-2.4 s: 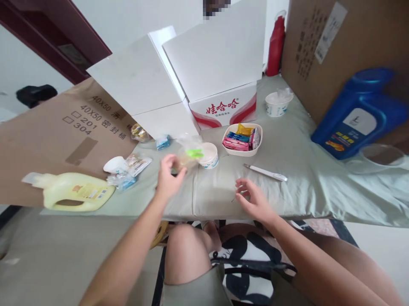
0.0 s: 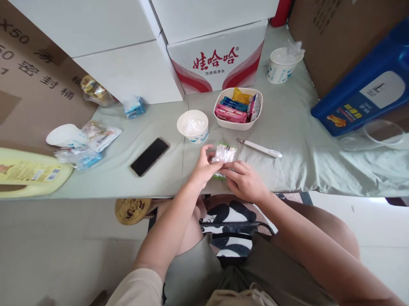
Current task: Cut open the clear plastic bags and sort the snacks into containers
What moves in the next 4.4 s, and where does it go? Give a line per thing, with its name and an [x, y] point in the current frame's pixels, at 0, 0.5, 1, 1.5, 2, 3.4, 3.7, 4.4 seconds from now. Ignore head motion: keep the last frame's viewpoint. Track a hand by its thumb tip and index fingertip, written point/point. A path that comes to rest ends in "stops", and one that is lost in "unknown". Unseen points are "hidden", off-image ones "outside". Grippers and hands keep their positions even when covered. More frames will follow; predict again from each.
green and yellow snack packet: [222, 162] [222, 152] [224, 147] [210, 144] [228, 161] [228, 167] [223, 164] [269, 71]
clear plastic bag: [224, 156] [221, 151] [223, 145] [210, 144] [227, 159] [225, 173] [232, 171] [232, 162]
white utility knife: [261, 148] [254, 150] [244, 162] [262, 152] [266, 150] stops
left hand: [226, 161]/[216, 151] [224, 153]/[216, 147] [232, 153]/[217, 144] [219, 153]/[199, 135] [221, 152]/[208, 138] [184, 150]/[186, 158] [209, 163]/[206, 166] [202, 146]/[198, 151]
right hand: [229, 179]/[216, 174] [259, 153]/[255, 149] [240, 164]/[235, 157] [263, 156]/[258, 150] [242, 173]/[239, 152] [245, 178]/[241, 178] [228, 175]/[224, 157] [258, 101]/[252, 90]

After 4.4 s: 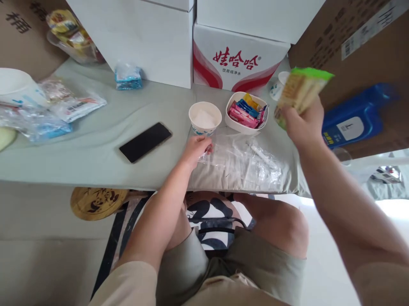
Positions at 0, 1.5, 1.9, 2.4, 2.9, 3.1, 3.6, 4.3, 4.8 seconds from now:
green and yellow snack packet: [300, 92] [250, 104] stops
clear plastic bag: [242, 162] [239, 167] [245, 172] [242, 173] [238, 172] [237, 173] [241, 176] [232, 186] [239, 158]
left hand: [213, 142]/[210, 146] [214, 186]/[218, 184] [214, 172]/[209, 163] [207, 156]/[203, 163] [206, 160]/[205, 165] [203, 160]/[202, 170] [208, 167]/[212, 156] [223, 173]/[226, 164] [235, 153]/[231, 155]
right hand: [278, 113]/[272, 102] [259, 191]/[258, 190] [271, 190]/[271, 188] [279, 189]/[276, 192] [271, 182]/[277, 173] [271, 184]/[276, 175] [267, 190]/[276, 175] [231, 192]/[227, 181] [241, 153]/[240, 151]

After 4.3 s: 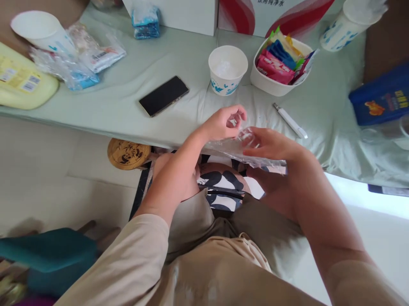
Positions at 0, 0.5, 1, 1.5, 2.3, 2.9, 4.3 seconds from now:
clear plastic bag: [246, 146] [260, 115] [258, 122] [259, 122] [260, 133] [273, 113] [278, 110]
left hand: [238, 132]/[243, 122] [256, 108]/[251, 114] [250, 108]/[248, 103] [257, 112]/[243, 120] [261, 125]/[258, 103] [260, 121]/[257, 113] [275, 126]/[267, 114]
right hand: [244, 152]/[241, 142] [262, 108]/[262, 108] [268, 116]/[263, 105] [273, 127]/[270, 125] [267, 129]/[265, 120] [280, 118]/[276, 115] [280, 121]/[282, 125]

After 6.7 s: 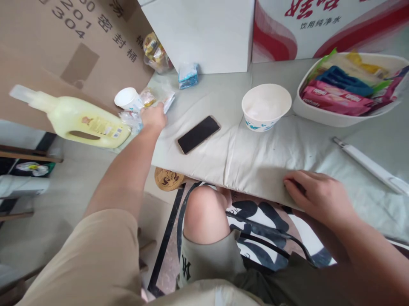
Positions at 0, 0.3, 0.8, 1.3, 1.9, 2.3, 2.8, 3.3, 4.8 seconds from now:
white snack packet: [163, 99] [179, 91] [398, 221] [347, 171] [325, 172] [320, 169] [321, 171] [331, 182] [347, 174]
clear plastic bag: [161, 95] [177, 87] [408, 233] [354, 175] [327, 176] [322, 179] [323, 178] [333, 183] [349, 175]
left hand: [167, 116]/[165, 111] [175, 109]/[170, 104] [301, 147]/[283, 153] [286, 141]/[274, 123] [282, 143]/[281, 122] [282, 150]/[292, 124] [283, 149]/[293, 126] [299, 142]/[298, 140] [296, 173]/[307, 153]
right hand: [288, 181]/[286, 184] [293, 187]/[286, 190] [334, 193]/[325, 168] [334, 190]/[309, 166] [326, 197]/[298, 189] [339, 199]/[322, 168] [308, 190]/[294, 185] [303, 180]/[291, 180] [308, 168]/[302, 164]

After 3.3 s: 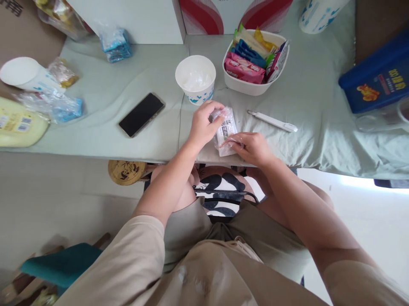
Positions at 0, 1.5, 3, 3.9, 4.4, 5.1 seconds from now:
white utility knife: [273, 121] [273, 121] [275, 120] [246, 132] [270, 117] [271, 118]
white snack packet: [226, 133] [231, 127] [227, 115] [214, 99] [239, 121] [234, 130]
clear plastic bag: [226, 133] [231, 127] [227, 115] [215, 100] [240, 125] [230, 126]
left hand: [225, 113]/[225, 112] [228, 139]/[232, 121] [230, 123]/[215, 109] [219, 113]/[195, 97] [241, 131]/[225, 111] [219, 112]/[213, 110]
right hand: [229, 143]/[225, 145] [234, 133]/[231, 131] [255, 121]/[252, 118] [244, 131]/[238, 131] [267, 117]/[262, 113] [261, 132]/[252, 132]

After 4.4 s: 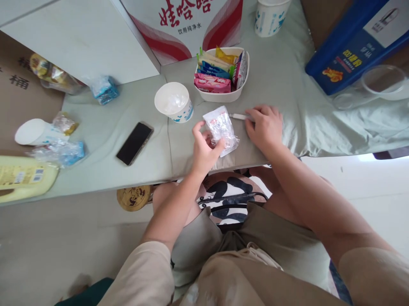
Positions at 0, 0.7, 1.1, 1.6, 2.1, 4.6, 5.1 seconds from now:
white snack packet: [220, 130] [218, 139] [219, 142] [220, 140] [219, 141] [214, 58] [220, 60]
clear plastic bag: [222, 133] [214, 136] [216, 139] [209, 144] [205, 153] [201, 154] [207, 147]
left hand: [224, 139]/[206, 123] [200, 126]/[195, 125] [179, 132]/[176, 132] [175, 129]/[173, 136] [189, 131]/[187, 140] [188, 139]/[180, 143] [182, 127]/[183, 132]
right hand: [246, 119]/[242, 116] [244, 135]/[236, 137] [248, 132]/[239, 129] [230, 157]/[225, 160] [229, 150]/[220, 148] [194, 44]/[216, 52] [230, 182]/[222, 167]

